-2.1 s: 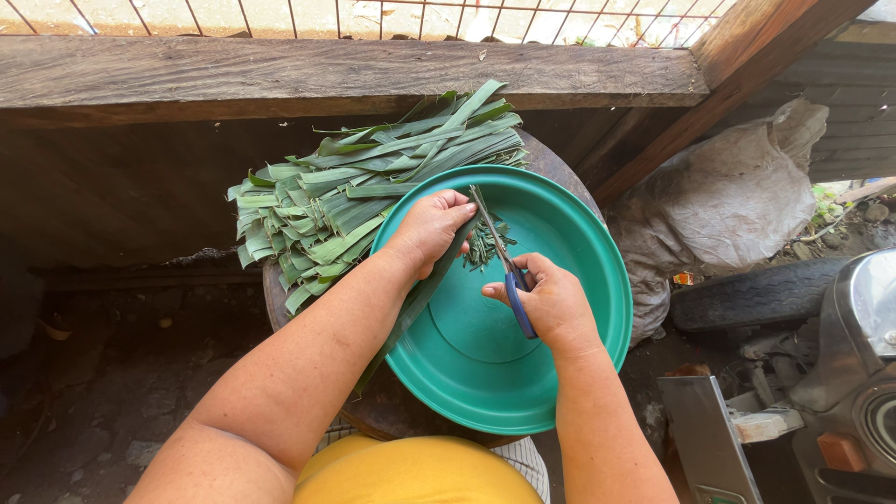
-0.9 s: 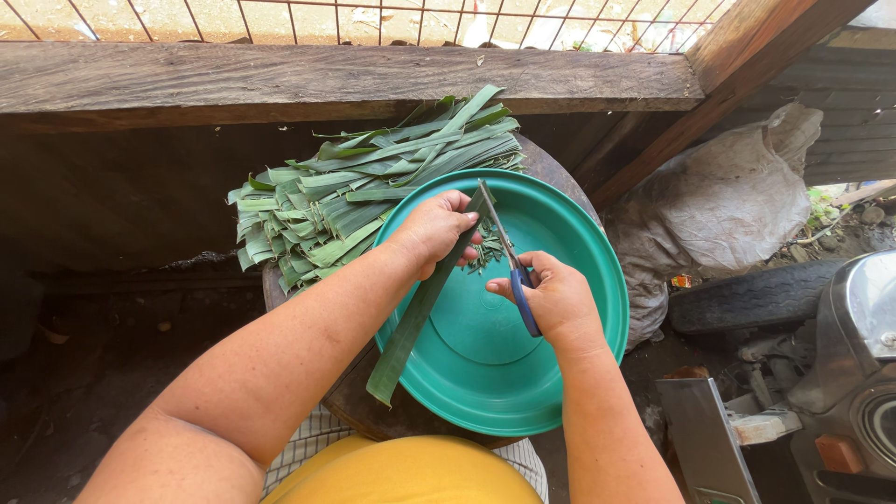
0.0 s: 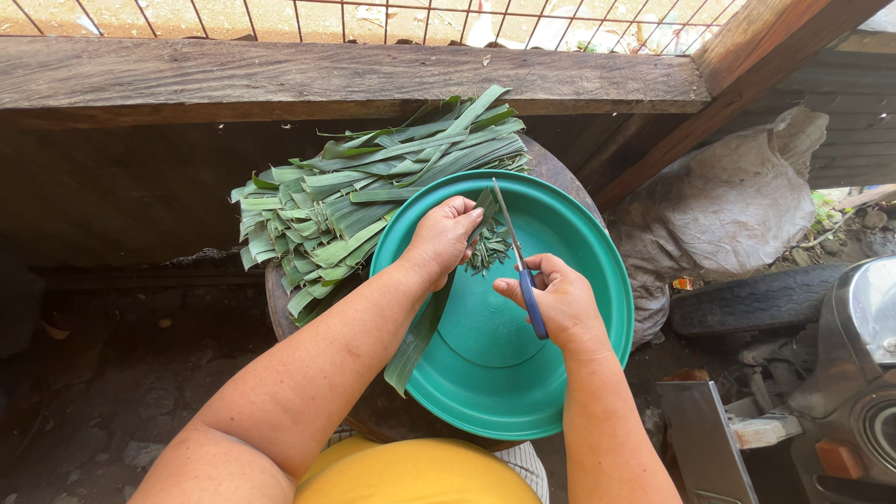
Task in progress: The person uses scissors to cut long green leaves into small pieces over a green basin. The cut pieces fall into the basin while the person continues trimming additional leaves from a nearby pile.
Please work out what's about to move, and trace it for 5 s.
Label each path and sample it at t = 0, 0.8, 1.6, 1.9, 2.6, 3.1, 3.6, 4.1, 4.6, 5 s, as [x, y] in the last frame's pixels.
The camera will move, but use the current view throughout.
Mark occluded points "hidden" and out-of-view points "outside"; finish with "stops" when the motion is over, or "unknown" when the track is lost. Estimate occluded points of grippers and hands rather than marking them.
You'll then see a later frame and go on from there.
long green leaf strip: [437, 298] [438, 298] [435, 297] [436, 295] [440, 288] [441, 287] [440, 288] [440, 289] [447, 278] [446, 279]

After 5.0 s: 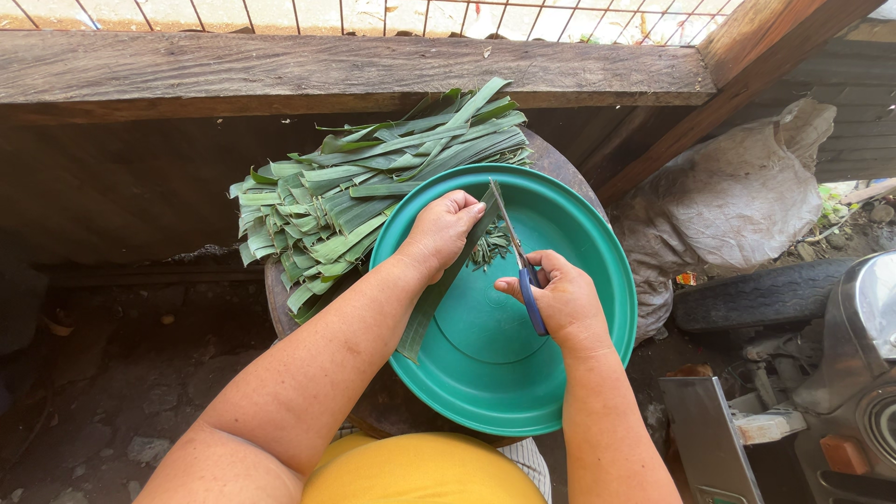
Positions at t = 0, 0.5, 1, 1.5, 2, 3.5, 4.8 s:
long green leaf strip: [448, 274] [446, 275] [447, 274] [447, 277] [452, 265] [448, 268] [457, 258]

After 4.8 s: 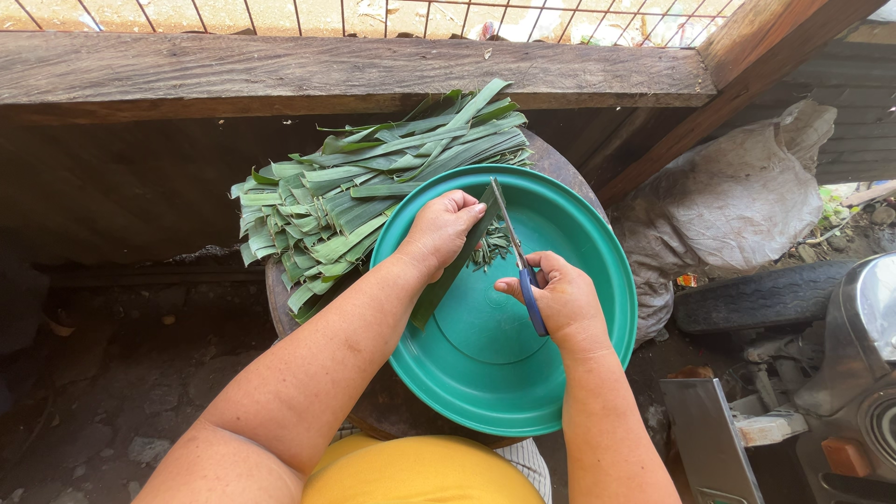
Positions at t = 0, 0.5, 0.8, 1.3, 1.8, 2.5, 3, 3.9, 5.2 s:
long green leaf strip: [458, 259] [457, 261] [457, 260] [458, 260] [461, 251] [460, 252] [461, 250] [469, 240] [468, 238]

